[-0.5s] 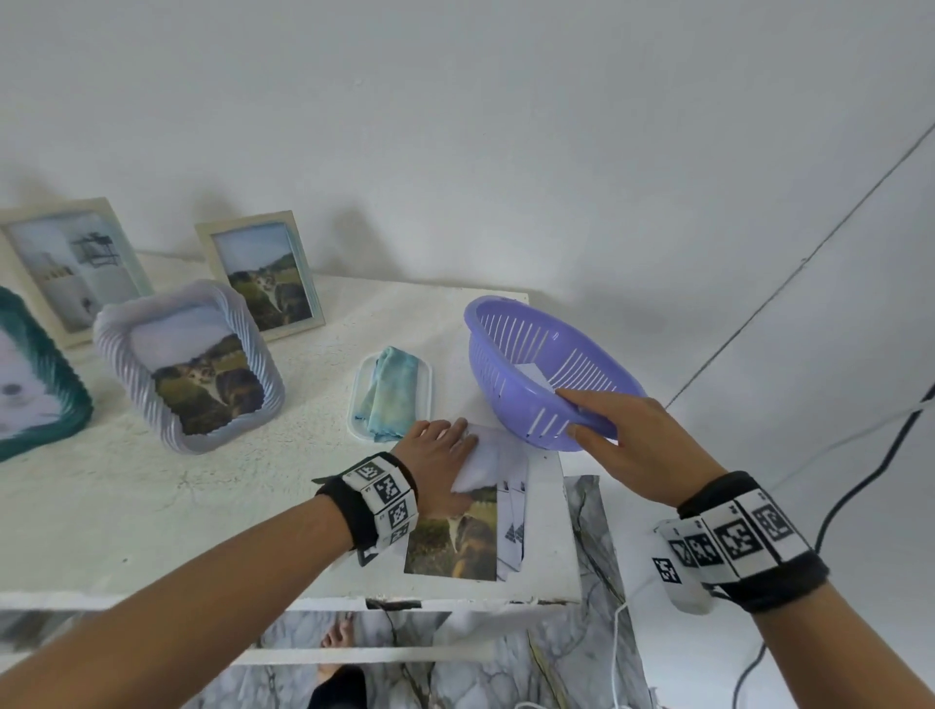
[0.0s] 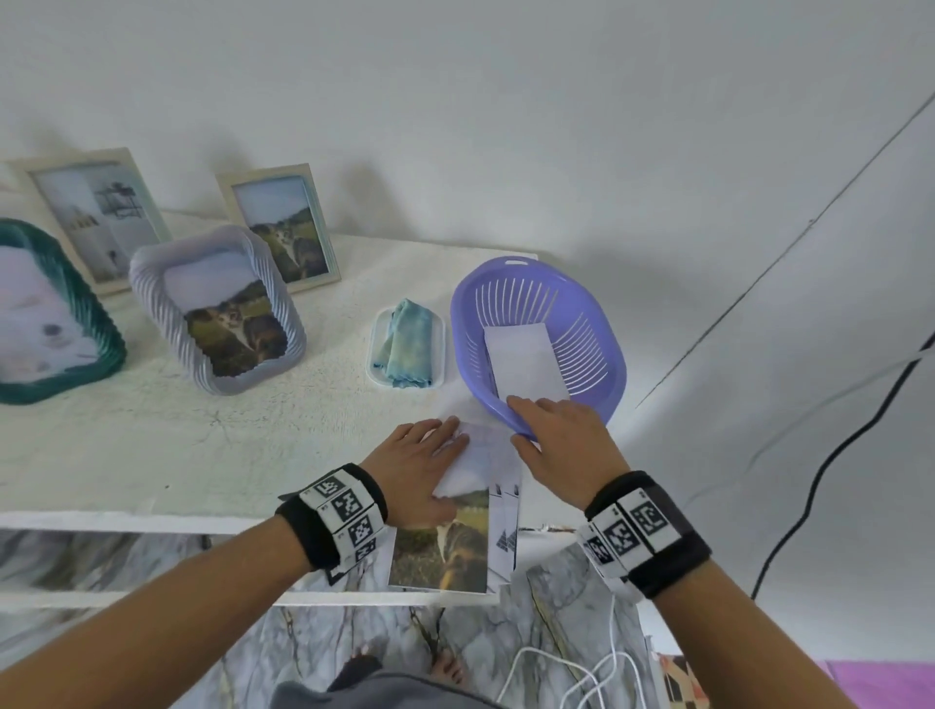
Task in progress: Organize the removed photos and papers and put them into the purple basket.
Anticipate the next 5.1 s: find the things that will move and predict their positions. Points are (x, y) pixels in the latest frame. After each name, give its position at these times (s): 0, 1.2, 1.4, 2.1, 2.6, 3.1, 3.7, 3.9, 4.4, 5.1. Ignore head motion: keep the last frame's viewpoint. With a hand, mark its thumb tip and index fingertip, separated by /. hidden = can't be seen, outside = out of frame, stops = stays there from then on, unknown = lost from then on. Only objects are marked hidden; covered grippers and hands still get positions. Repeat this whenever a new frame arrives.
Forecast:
purple plastic basket: (538, 345) (535, 346) (535, 346) (535, 346) (535, 346) (535, 346) (537, 352) (536, 355) (526, 331) (525, 329)
stack of photos and papers: (453, 515) (379, 449) (373, 430) (380, 445) (401, 422) (505, 354) (528, 364) (530, 364) (518, 345) (509, 342)
left hand: (460, 503)/(465, 431) (342, 449)/(345, 417) (330, 434)/(333, 408) (355, 459)/(338, 400) (361, 439)/(357, 404) (484, 348)/(492, 337) (470, 329)/(459, 309) (470, 355)/(458, 332) (451, 320)/(441, 300) (381, 374)/(379, 359)
right hand: (516, 431)/(513, 403) (405, 485)/(400, 466) (403, 453)/(416, 418) (400, 469)/(409, 431) (425, 445)/(441, 411) (534, 362)/(547, 342) (592, 338)/(600, 317) (598, 353)/(604, 332) (593, 345)/(587, 327) (421, 407)/(427, 364)

